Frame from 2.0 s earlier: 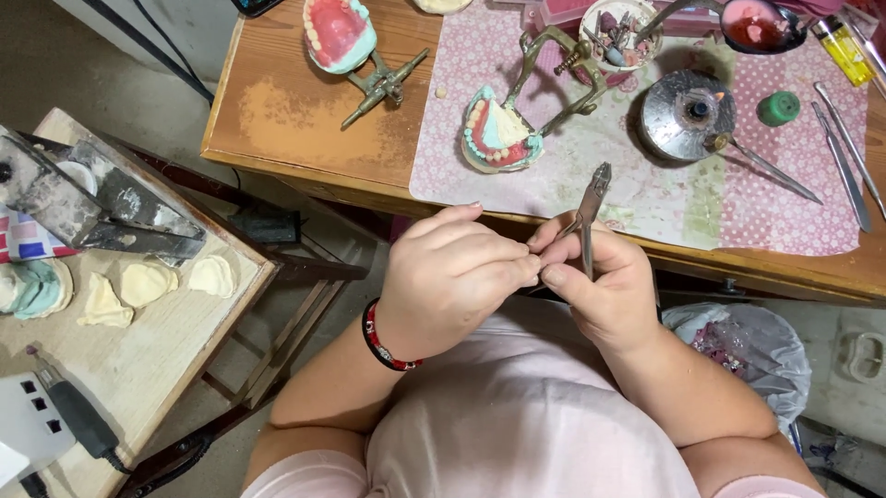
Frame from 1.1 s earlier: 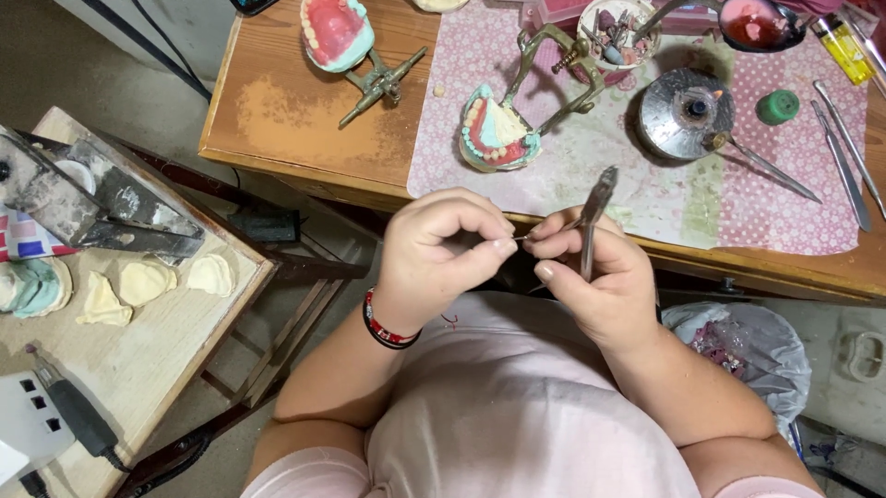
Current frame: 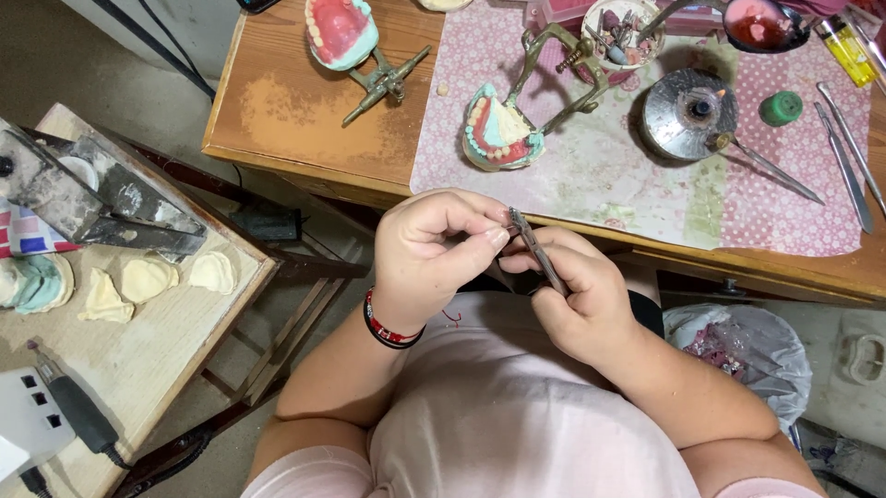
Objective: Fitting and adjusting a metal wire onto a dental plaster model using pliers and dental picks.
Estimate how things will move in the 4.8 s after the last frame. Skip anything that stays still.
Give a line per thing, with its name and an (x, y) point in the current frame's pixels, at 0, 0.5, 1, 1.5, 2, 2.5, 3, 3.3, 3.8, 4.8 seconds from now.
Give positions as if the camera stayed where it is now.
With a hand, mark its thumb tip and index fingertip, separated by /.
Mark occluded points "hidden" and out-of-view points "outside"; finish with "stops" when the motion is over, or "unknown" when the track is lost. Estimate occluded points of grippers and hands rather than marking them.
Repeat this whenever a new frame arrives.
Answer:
thin metal wire: (511, 232) (509, 229) (507, 227) (507, 228) (506, 229) (506, 228) (506, 226) (506, 225) (500, 214) (502, 214)

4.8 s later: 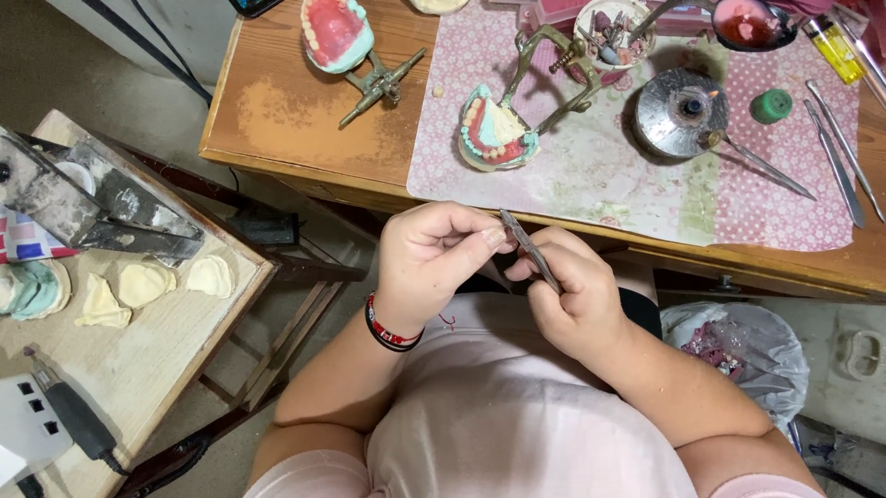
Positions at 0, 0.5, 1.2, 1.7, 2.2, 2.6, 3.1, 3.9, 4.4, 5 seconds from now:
metal pliers: (529, 248) (528, 249) (532, 276) (527, 270) (527, 268) (526, 265) (531, 258) (603, 243) (585, 285) (518, 276)
thin metal wire: (497, 214) hidden hidden hidden hidden hidden hidden (536, 264) (533, 258) hidden
left hand: (499, 234)/(503, 231) (499, 233)/(510, 215) (516, 264)/(518, 256) (493, 248)/(495, 240) (487, 243)/(493, 244) (487, 241)/(490, 251) (487, 229)/(495, 242) (515, 250)/(514, 242) (528, 264)/(529, 272) (494, 276)/(488, 293)
right hand: (539, 272)/(510, 272) (539, 271)/(511, 273) (533, 301)/(514, 319) (535, 286)/(515, 303) (537, 280)/(517, 297) (536, 270)/(515, 288) (524, 281)/(501, 270) (545, 267)/(553, 261) (527, 268)/(541, 269) (511, 271)/(511, 288)

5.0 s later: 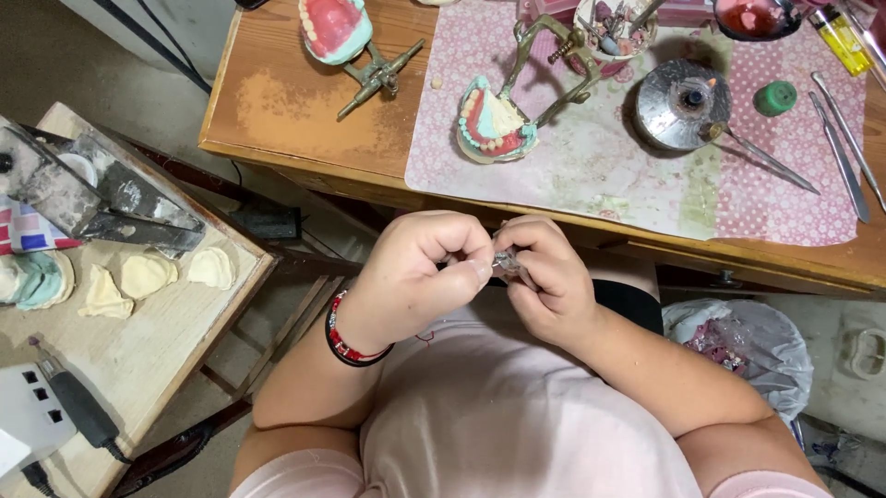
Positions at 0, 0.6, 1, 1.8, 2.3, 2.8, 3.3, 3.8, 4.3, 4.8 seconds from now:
metal pliers: (515, 267) (512, 268) (515, 268) (538, 255) (532, 255) (528, 256) (536, 274) (548, 298) outside outside
left hand: (489, 264)/(483, 281) (490, 265)/(481, 283) (495, 260)/(484, 282) (514, 250)/(518, 235) (497, 237)/(505, 238) (493, 235)/(505, 239) (494, 252)/(502, 265) (519, 275)/(522, 287) (498, 221)/(497, 213) (481, 146)/(486, 144)
right hand: (507, 262)/(507, 279) (509, 263)/(508, 282) (511, 262)/(508, 284) (530, 249)/(526, 269) (524, 249)/(519, 269) (520, 259)/(502, 273) (507, 296)/(516, 320) (521, 349)/(549, 360) (779, 224)/(743, 220) outside

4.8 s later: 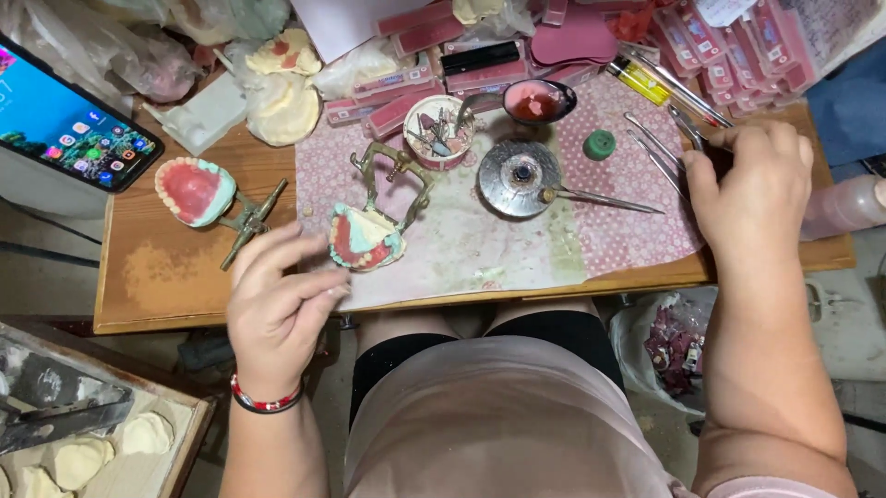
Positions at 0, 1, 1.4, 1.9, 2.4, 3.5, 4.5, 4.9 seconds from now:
metal wax spatula: (606, 201) (600, 178) (649, 143) (620, 113) (629, 109) (611, 167) (422, 281) (410, 284)
left hand: (337, 282)/(344, 276) (369, 312)/(379, 314) (341, 266)/(341, 261) (342, 265)/(344, 261) (338, 266)/(339, 260) (341, 270)/(343, 263) (348, 259)/(346, 250) (348, 258)/(349, 250)
right hand: (693, 153)/(720, 141) (606, 177)/(590, 169) (648, 132)/(636, 132) (633, 103)/(623, 105) (651, 102)/(633, 102) (634, 157)/(619, 162) (438, 306)/(422, 287) (418, 293)/(411, 291)

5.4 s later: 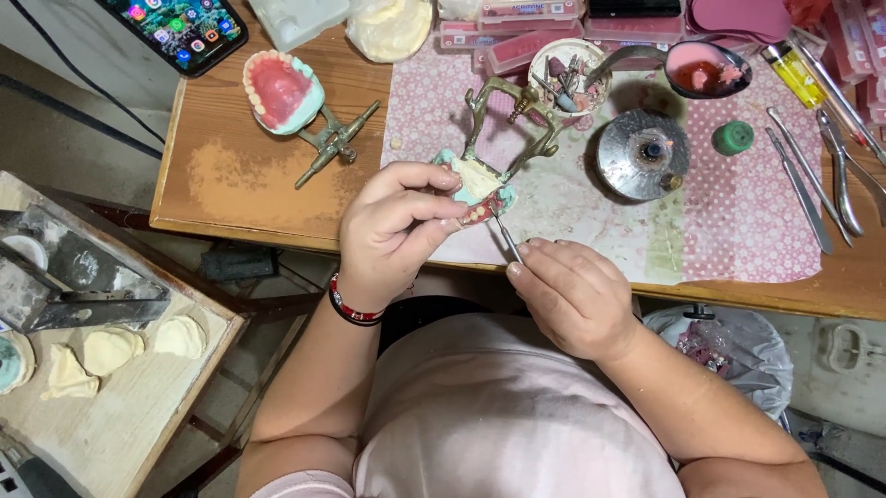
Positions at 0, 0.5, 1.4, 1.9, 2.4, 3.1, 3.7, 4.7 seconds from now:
thin metal wire: hidden hidden hidden (534, 222) (526, 227) (513, 234) (503, 217) hidden
metal wax spatula: (518, 257) (594, 231) (714, 190) (734, 201) stops
left hand: (459, 216)/(463, 207) (459, 217)/(460, 209) (451, 176)/(452, 170) (515, 220)/(535, 219) (508, 214)/(502, 212) (496, 228)/(515, 230) (431, 198)/(439, 197) (483, 212)/(482, 206)
right hand: (516, 274)/(507, 267) (590, 294)/(587, 269) (735, 204)/(726, 195) (535, 243)/(537, 230) (549, 191)/(561, 153) (530, 241)/(522, 235) (511, 218)/(512, 226) (538, 195)/(534, 182)

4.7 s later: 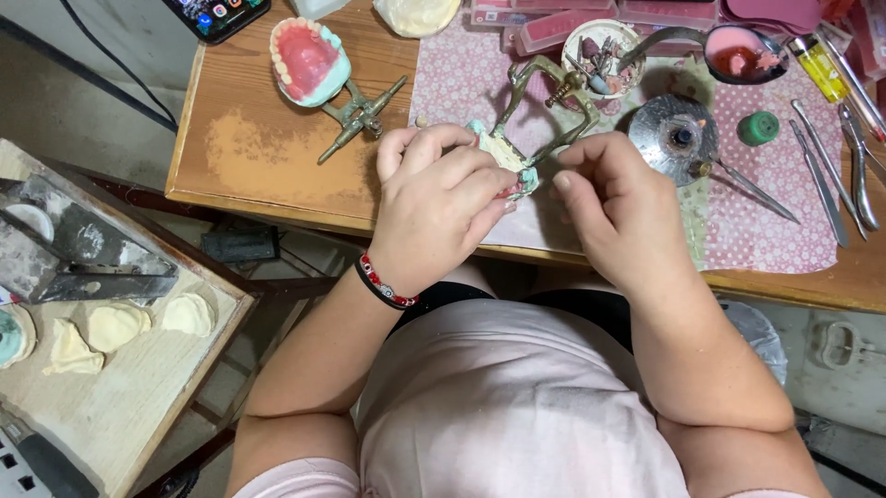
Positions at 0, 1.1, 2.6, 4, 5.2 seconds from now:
lower dental model on hinged articulator: (498, 159) (490, 154) (487, 164) (468, 153) (483, 158)
left hand: (513, 190)/(511, 184) (513, 188)/(510, 183) (488, 200)/(488, 189) (485, 188)/(491, 188) (512, 196)/(480, 200)
right hand: (567, 176)/(564, 162) (528, 179)/(530, 167) (757, 197)/(767, 202) (528, 186)/(517, 185) (687, 204)/(679, 199)

